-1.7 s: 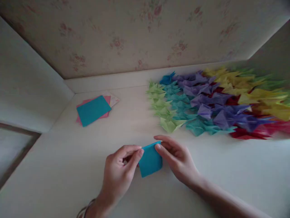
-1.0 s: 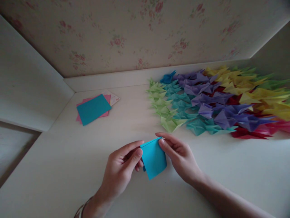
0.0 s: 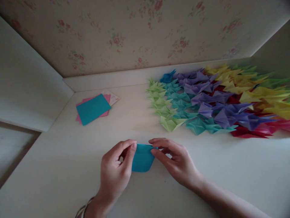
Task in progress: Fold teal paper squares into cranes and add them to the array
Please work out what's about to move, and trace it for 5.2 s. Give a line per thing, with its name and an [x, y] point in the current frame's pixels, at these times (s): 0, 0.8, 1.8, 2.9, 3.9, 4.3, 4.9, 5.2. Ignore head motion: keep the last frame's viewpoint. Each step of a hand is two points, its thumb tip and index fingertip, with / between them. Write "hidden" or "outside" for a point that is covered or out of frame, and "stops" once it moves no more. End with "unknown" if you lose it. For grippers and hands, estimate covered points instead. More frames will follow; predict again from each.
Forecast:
folded teal paper: [143, 158] [142, 160] [142, 163] [144, 158] [149, 162] [148, 155] [148, 153] [145, 154]
left hand: [134, 146]/[137, 145] [135, 149]/[139, 148] [135, 150]/[141, 148] [140, 145]/[144, 147] [146, 149]/[146, 156] [152, 159]/[153, 166] [149, 156]/[153, 154] [142, 148]/[147, 151]
right hand: [153, 151]/[150, 147] [150, 157]/[148, 151] [148, 159]/[149, 158] [151, 151]/[152, 154] [152, 150]/[151, 161] [152, 148]/[150, 158] [155, 147]/[162, 160] [152, 155]/[163, 168]

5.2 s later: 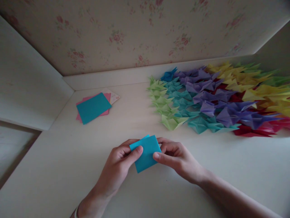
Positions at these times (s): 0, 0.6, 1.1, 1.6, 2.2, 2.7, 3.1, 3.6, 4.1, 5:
folded teal paper: [146, 153] [145, 150] [148, 155] [149, 158] [147, 160] [147, 159] [145, 157] [144, 156] [148, 172] [149, 183]
left hand: [143, 147]/[149, 150] [141, 147]/[144, 137] [141, 146]/[141, 138] [143, 147]/[143, 137] [140, 145]/[142, 145] [138, 145]/[140, 145] [136, 143]/[137, 143] [134, 143]/[135, 142] [146, 153]/[151, 150] [149, 156]/[151, 162]
right hand: [154, 154]/[165, 167] [152, 151]/[154, 154] [154, 146]/[153, 149] [154, 147]/[152, 150] [154, 147]/[153, 145] [157, 144]/[156, 142] [153, 144]/[156, 157] [153, 146]/[157, 160] [151, 157]/[164, 170] [150, 162]/[162, 174]

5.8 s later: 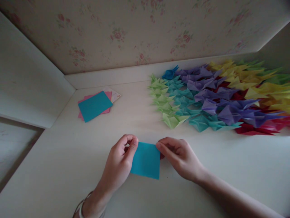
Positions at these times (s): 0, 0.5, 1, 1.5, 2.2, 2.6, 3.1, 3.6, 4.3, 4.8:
folded teal paper: [146, 160] [163, 161] [165, 164] [161, 162] [160, 163] [140, 137] [141, 135] [144, 135] [145, 136] [147, 133]
left hand: [139, 139]/[139, 146] [148, 153]/[153, 145] [149, 156]/[154, 147] [144, 163]/[155, 141] [145, 155]/[156, 146] [137, 138]/[134, 153] [144, 142]/[146, 150] [145, 144]/[136, 138] [147, 145]/[140, 142] [145, 143]/[137, 139]
right hand: [156, 143]/[157, 154] [161, 133]/[164, 146] [161, 134]/[165, 146] [159, 135]/[160, 145] [160, 134]/[160, 145] [165, 160]/[151, 151] [159, 149]/[157, 151] [161, 139]/[161, 144] [159, 137]/[162, 141] [161, 135]/[163, 138]

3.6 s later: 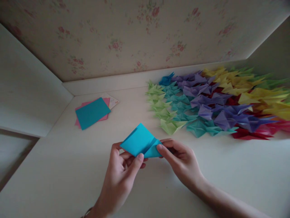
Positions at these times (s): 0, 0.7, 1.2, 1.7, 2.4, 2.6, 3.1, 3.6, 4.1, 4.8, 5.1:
folded teal paper: [142, 143] [143, 144] [144, 141] [145, 142] [145, 141] [145, 141] [142, 147] [141, 150] [144, 153] [132, 143] [138, 145]
left hand: [143, 153]/[134, 146] [145, 154]/[138, 151] [142, 152]/[135, 147] [142, 152]/[139, 143] [142, 153]/[138, 144] [143, 153]/[137, 142] [148, 155]/[150, 162] [148, 157]/[150, 163] [148, 159]/[149, 168] [138, 149]/[140, 156] [142, 152]/[144, 159]
right hand: [159, 147]/[159, 152] [157, 145]/[160, 149] [159, 143]/[161, 146] [157, 146]/[160, 146] [157, 144]/[160, 146] [157, 144]/[160, 146] [156, 148]/[158, 148] [155, 148]/[157, 147] [147, 162]/[151, 146] [155, 148]/[158, 143] [152, 157]/[154, 140]

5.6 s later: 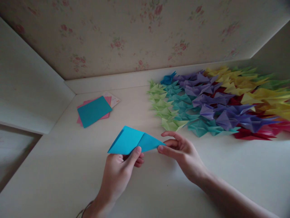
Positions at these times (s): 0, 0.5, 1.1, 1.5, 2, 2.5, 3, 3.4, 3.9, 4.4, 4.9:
folded teal paper: [135, 141] [136, 155] [149, 142] [148, 146] [148, 142] [150, 144] [150, 145] [150, 146] [149, 148] [151, 149] [140, 140]
left hand: [143, 147]/[143, 155] [137, 150]/[138, 144] [135, 150]/[138, 138] [137, 146]/[132, 133] [141, 149]/[139, 139] [145, 153]/[146, 149] [144, 152]/[142, 141] [149, 154]/[151, 157] [148, 154]/[149, 156] [149, 155]/[150, 159] [137, 144]/[137, 145]
right hand: [158, 146]/[160, 136] [170, 139]/[171, 132] [155, 161]/[151, 156] [155, 164]/[149, 161] [158, 146]/[157, 151] [159, 146]/[158, 149] [159, 146]/[162, 148] [158, 146]/[157, 145] [155, 148]/[154, 145] [149, 159]/[148, 150] [153, 151]/[153, 148]

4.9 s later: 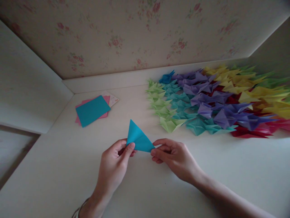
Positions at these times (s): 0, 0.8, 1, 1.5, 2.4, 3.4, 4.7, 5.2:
folded teal paper: [138, 139] [146, 145] [145, 145] [141, 140] [150, 151] [151, 157] [166, 163] [165, 166]
left hand: [135, 143]/[136, 144] [147, 151]/[150, 152] [143, 148]/[151, 152] [134, 142]/[136, 147] [154, 162]/[148, 149] [152, 162]/[151, 151] [150, 164]/[155, 155] [146, 155]/[148, 153]
right hand: [151, 149]/[151, 146] [149, 152]/[149, 153] [151, 150]/[151, 150] [148, 155]/[148, 153] [152, 153]/[148, 156] [151, 153]/[149, 147] [154, 159]/[160, 130] [154, 155]/[162, 128]

